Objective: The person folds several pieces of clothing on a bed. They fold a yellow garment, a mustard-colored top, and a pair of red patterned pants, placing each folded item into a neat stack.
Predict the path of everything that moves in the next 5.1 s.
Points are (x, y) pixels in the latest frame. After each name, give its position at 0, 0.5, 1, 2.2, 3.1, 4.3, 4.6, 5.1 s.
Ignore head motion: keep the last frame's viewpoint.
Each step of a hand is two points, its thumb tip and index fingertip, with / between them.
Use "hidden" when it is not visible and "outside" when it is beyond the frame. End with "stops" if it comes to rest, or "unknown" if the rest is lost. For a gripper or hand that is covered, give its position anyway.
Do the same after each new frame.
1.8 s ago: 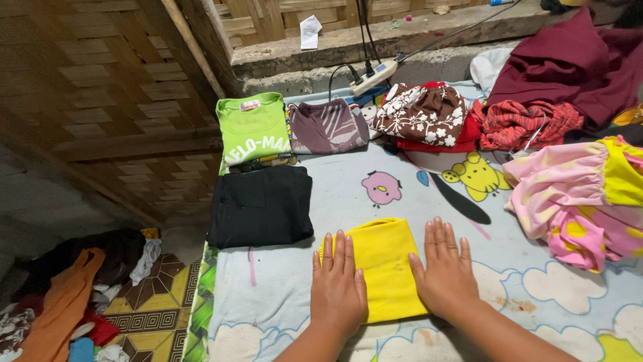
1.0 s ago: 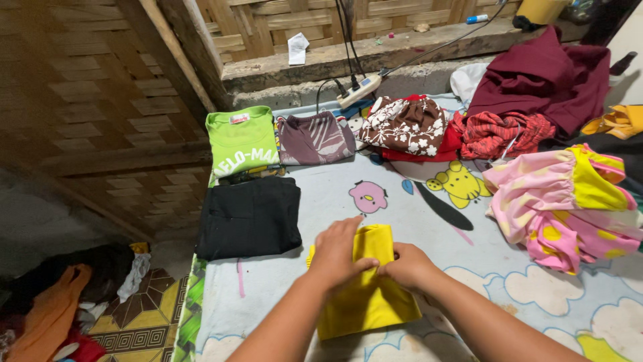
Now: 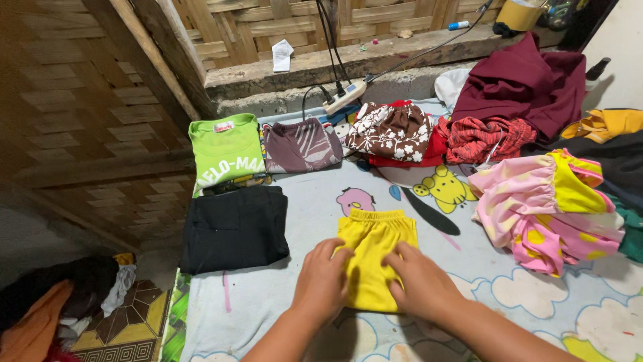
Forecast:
bright yellow shorts: (374, 259) (378, 255) (378, 255) (378, 255) (378, 255) (366, 202) (325, 152) (298, 119)
left hand: (341, 278)/(349, 256) (370, 270)/(355, 233) (377, 280)/(371, 243) (363, 262)/(348, 232) (376, 272)/(367, 239) (348, 190)/(356, 177) (305, 153)/(307, 139) (285, 139)/(264, 121)
right hand: (394, 285)/(387, 264) (385, 273)/(396, 233) (387, 278)/(388, 239) (398, 269)/(408, 230) (374, 282)/(378, 240) (389, 209)/(376, 224) (345, 148)/(338, 141) (328, 137)/(332, 136)

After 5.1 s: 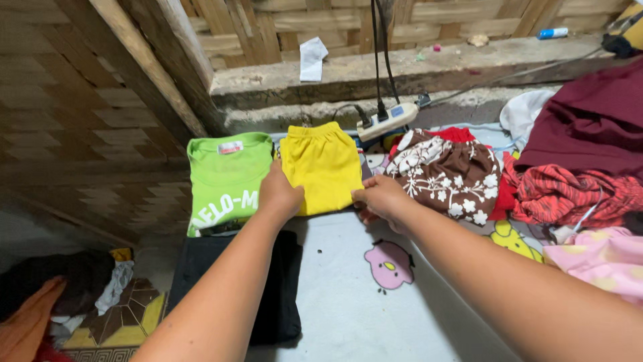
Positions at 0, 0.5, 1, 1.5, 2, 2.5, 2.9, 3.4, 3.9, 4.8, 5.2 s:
bright yellow shorts: (320, 169) (353, 265) (349, 283) (354, 292) (354, 292) (354, 292) (344, 229) (317, 129) (318, 155) stops
purple patterned folded shorts: (321, 213) (321, 213) (318, 187) (330, 171) (356, 236) (350, 292) (358, 281) (321, 174) (320, 197) stops
left hand: (301, 188)/(278, 161) (328, 268)/(329, 272) (311, 188)/(302, 200) (305, 149)/(307, 155) (315, 264)/(320, 257) (329, 295)/(294, 278) (341, 259)/(328, 266) (302, 161)/(273, 158) (337, 238)/(329, 209) outside outside
right hand: (355, 194)/(360, 191) (393, 258)/(378, 261) (387, 309)/(381, 304) (387, 267)/(401, 252) (402, 222)/(402, 194) (382, 288)/(409, 262) (377, 263)/(376, 264) (346, 174)/(359, 162) (383, 252)/(385, 257) outside outside

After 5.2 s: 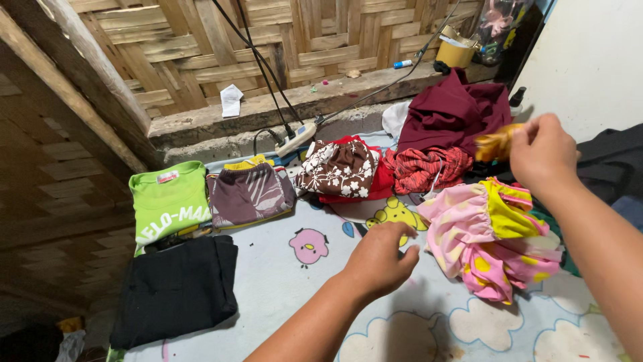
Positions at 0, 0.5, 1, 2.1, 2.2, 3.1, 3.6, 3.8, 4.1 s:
mustard ribbed top: (499, 143) (355, 294) (296, 317) (311, 294) (314, 286) (275, 274) (321, 241) (319, 233) (355, 243)
left hand: (419, 245)/(412, 230) (352, 239)/(344, 232) (287, 240)/(294, 248) (275, 257)/(295, 248) (288, 252)/(301, 247) (278, 229)/(292, 222) (241, 231)/(267, 235) (248, 218)/(281, 222) (274, 259)/(281, 256)
right hand: (519, 131)/(530, 131) (359, 191)/(354, 200) (313, 247)/(310, 250) (324, 278)/(315, 267) (331, 262)/(320, 258) (309, 236)/(305, 248) (387, 154)/(374, 166) (395, 165)/(379, 172) (423, 170)/(404, 181)

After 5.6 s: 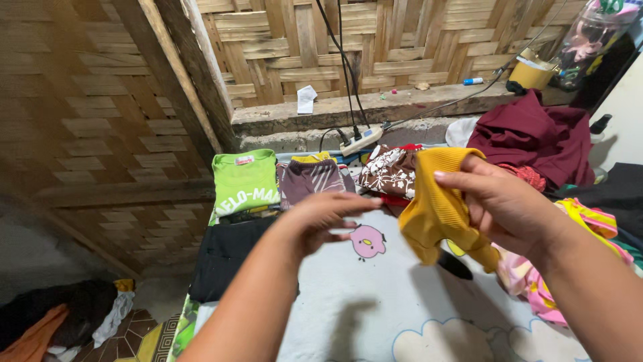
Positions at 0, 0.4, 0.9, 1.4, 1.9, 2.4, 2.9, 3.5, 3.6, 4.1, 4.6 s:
mustard ribbed top: (442, 206) (427, 233) (410, 169) (385, 277) (428, 167) (399, 305) (423, 213) (394, 312) (392, 312) (408, 258) (387, 316)
left hand: (373, 207)/(367, 210) (390, 225)/(389, 235) (316, 183)/(327, 175) (335, 283)/(332, 290) (326, 151)/(335, 157) (335, 330)/(329, 339) (327, 185)/(337, 185) (341, 337)/(317, 336) (343, 338)/(320, 343) (340, 226)/(347, 245) (336, 325)/(331, 346)
right hand: (445, 174)/(430, 163) (466, 165)/(444, 165) (486, 158)/(465, 153) (444, 291)/(447, 299) (524, 160)/(498, 164) (457, 348)/(463, 358) (518, 191)/(500, 194) (462, 345)/(466, 357) (454, 349)/(464, 361) (466, 225)/(457, 235) (448, 341)/(458, 348)

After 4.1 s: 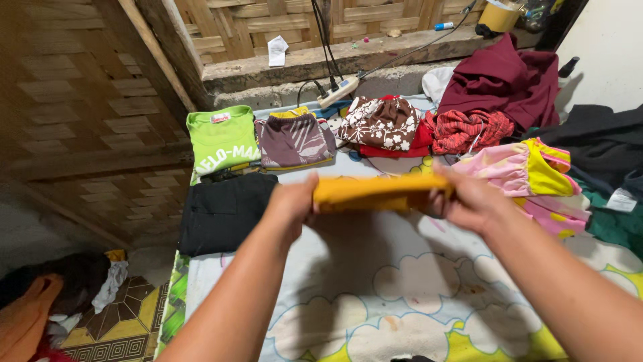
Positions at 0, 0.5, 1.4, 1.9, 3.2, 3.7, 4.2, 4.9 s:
mustard ribbed top: (380, 193) (364, 250) (364, 248) (366, 241) (366, 241) (366, 241) (366, 245) (362, 221)
left hand: (315, 173)/(323, 191) (319, 266)/(315, 285) (311, 239)/(301, 247) (322, 252)/(297, 234) (379, 288)/(372, 253) (360, 284)/(348, 246) (319, 226)/(316, 217) (299, 195)/(289, 187)
right hand: (435, 161)/(428, 172) (421, 270)/(430, 276) (408, 228)/(414, 221) (352, 287)/(346, 253) (390, 287)/(391, 249) (368, 282)/(368, 246) (395, 220)/(397, 192) (350, 152)/(351, 145)

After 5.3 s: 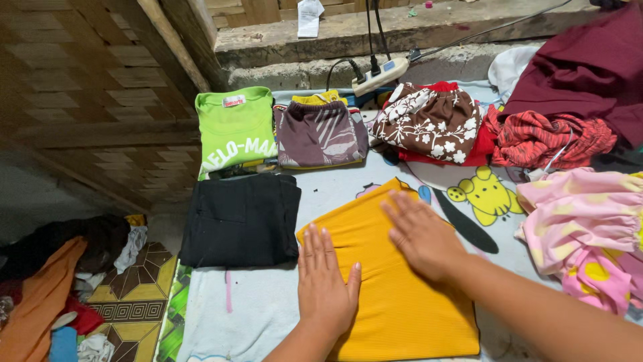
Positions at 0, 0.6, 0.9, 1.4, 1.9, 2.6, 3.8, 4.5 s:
mustard ribbed top: (388, 271) (399, 279) (393, 280) (396, 277) (398, 323) (398, 336) (406, 280) (406, 280)
left hand: (356, 265)/(324, 231) (374, 258)/(339, 222) (384, 262)/(355, 218) (338, 233)/(322, 217) (318, 322)/(322, 314) (338, 351)/(320, 340) (390, 290)/(388, 258) (404, 311)/(374, 251)
right hand: (391, 233)/(387, 201) (438, 226)/(455, 230) (375, 247)/(369, 218) (388, 211)/(372, 196) (480, 321)/(477, 317) outside/(477, 355) (403, 293)/(400, 258) (394, 289)/(393, 248)

